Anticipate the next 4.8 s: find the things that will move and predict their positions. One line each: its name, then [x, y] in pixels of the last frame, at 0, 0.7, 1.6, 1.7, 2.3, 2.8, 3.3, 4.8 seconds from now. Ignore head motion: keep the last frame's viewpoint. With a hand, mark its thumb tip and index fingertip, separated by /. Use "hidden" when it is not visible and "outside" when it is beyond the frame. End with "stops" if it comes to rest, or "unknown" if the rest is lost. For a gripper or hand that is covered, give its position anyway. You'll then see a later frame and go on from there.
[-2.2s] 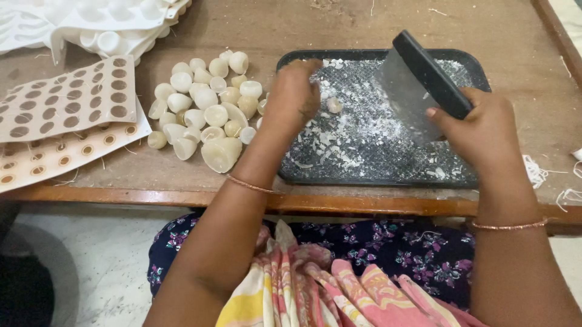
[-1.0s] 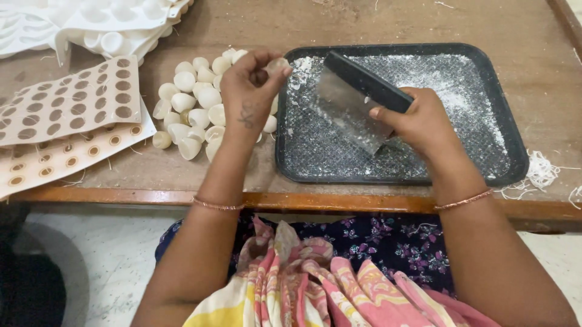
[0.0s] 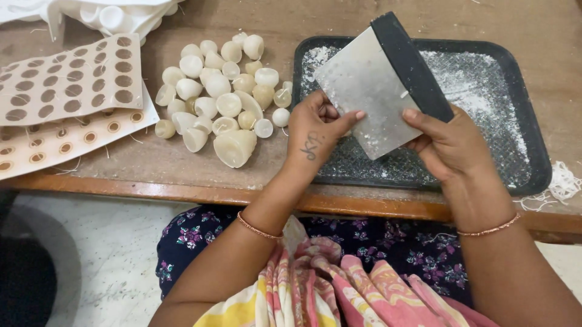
metal bench scraper with black handle: [382, 86] [392, 97] [399, 105] [398, 103] [359, 96] [355, 93] [359, 91] [365, 93]
left hand: [362, 115]/[345, 106] [336, 97]/[338, 110] [344, 125]/[344, 121] [342, 128]/[346, 118] [340, 144]/[335, 136] stops
right hand: [409, 109]/[406, 98] [422, 118]/[420, 105] [412, 138]/[426, 131] [409, 135]/[420, 119] [367, 132]/[375, 125] [363, 125]/[373, 127] [364, 121]/[376, 122] [367, 121]/[373, 125]

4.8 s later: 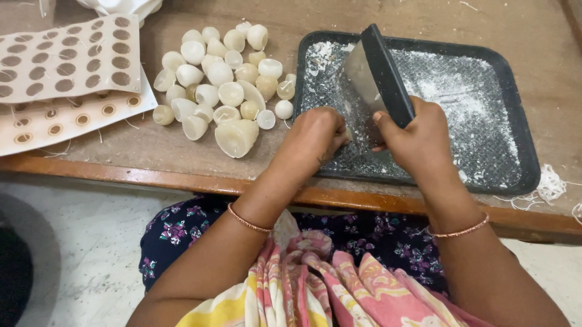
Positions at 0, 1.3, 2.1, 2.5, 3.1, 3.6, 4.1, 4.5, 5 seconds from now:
metal bench scraper with black handle: [375, 86] [369, 78] [360, 77] [365, 71] [351, 76] [388, 67] [377, 89] stops
right hand: [376, 115]/[381, 119] [363, 99]/[374, 109] [365, 109]/[373, 113] [369, 103]/[376, 106] [355, 109]/[363, 113] [389, 96]/[393, 107] [378, 120]/[389, 132] stops

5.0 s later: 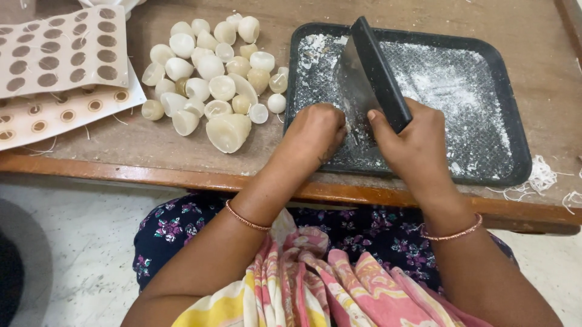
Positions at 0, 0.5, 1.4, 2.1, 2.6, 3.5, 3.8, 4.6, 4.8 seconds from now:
metal bench scraper with black handle: [371, 82] [361, 70] [368, 69] [358, 71] [349, 69] [367, 74] [355, 79] [364, 92] [350, 84]
left hand: [341, 130]/[337, 131] [343, 128]/[337, 129] [343, 128]/[339, 128] [342, 127]/[337, 126] [340, 128]/[337, 122] stops
right hand: [373, 114]/[381, 125] [361, 102]/[367, 112] [366, 100]/[373, 117] [358, 101]/[363, 113] [353, 101]/[363, 110] [363, 115]/[368, 119] [357, 123]/[370, 135] [365, 134]/[374, 143] [359, 127]/[371, 133]

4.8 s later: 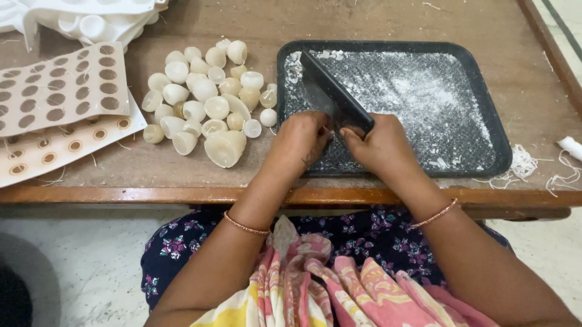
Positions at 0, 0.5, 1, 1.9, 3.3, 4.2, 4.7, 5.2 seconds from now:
metal bench scraper with black handle: [333, 95] [340, 102] [354, 92] [332, 100] [334, 92] [343, 95] [333, 94] [349, 94]
left hand: [330, 137]/[327, 129] [331, 145]/[328, 138] [334, 141]/[329, 138] [333, 143]/[326, 142] [328, 137]/[330, 135] [325, 138]/[328, 136] [325, 135]/[324, 137] [332, 141]/[332, 137]
right hand: [345, 135]/[357, 139] [353, 134]/[357, 117] [356, 123]/[365, 131] [342, 133]/[352, 143] [343, 124]/[351, 135] [346, 127]/[353, 140] [338, 122]/[348, 134] [359, 130]/[363, 102]

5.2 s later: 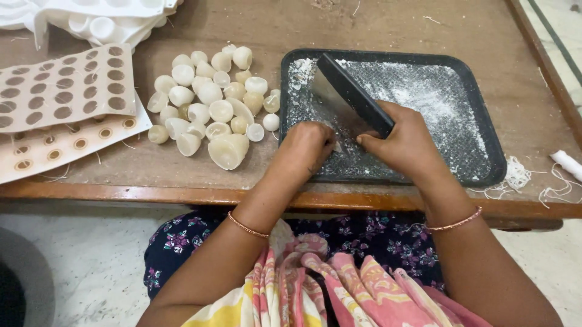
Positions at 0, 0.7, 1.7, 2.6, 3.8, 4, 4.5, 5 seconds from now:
metal bench scraper with black handle: [350, 99] [348, 93] [342, 94] [349, 106] [341, 103] [350, 100] [363, 100] [343, 104]
right hand: [359, 134]/[364, 107] [359, 128]/[365, 114] [353, 121]/[357, 112] [360, 138]/[367, 127] [351, 134]/[357, 125] [359, 127]/[364, 122] [373, 128]/[379, 120] [353, 134]/[364, 127]

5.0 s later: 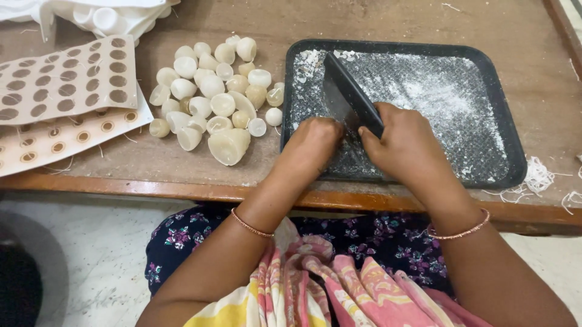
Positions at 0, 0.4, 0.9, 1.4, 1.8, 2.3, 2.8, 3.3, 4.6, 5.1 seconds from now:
metal bench scraper with black handle: [350, 98] [360, 83] [363, 104] [380, 91] [387, 80] [375, 86] [358, 84] [373, 89] [365, 80] [375, 78]
yellowish dome-shaped wax shell: [256, 95] [256, 95] [258, 92] [336, 120] [357, 141] stops
left hand: [332, 137]/[336, 139] [334, 136]/[340, 132] [251, 89]/[249, 80] [334, 136]/[339, 105] [354, 146]/[352, 134] [350, 150]/[347, 144] [342, 145]/[343, 142] [351, 146]/[349, 135] [355, 146]/[345, 140] [358, 149]/[347, 141]
right hand: [361, 130]/[372, 123] [366, 114]/[372, 105] [372, 128]/[377, 114] [391, 123]/[397, 106] [394, 113]/[397, 100] [380, 115]/[388, 102] [366, 115]/[375, 102] [383, 120]/[390, 106] [370, 112]/[379, 103] [378, 108]/[384, 100]

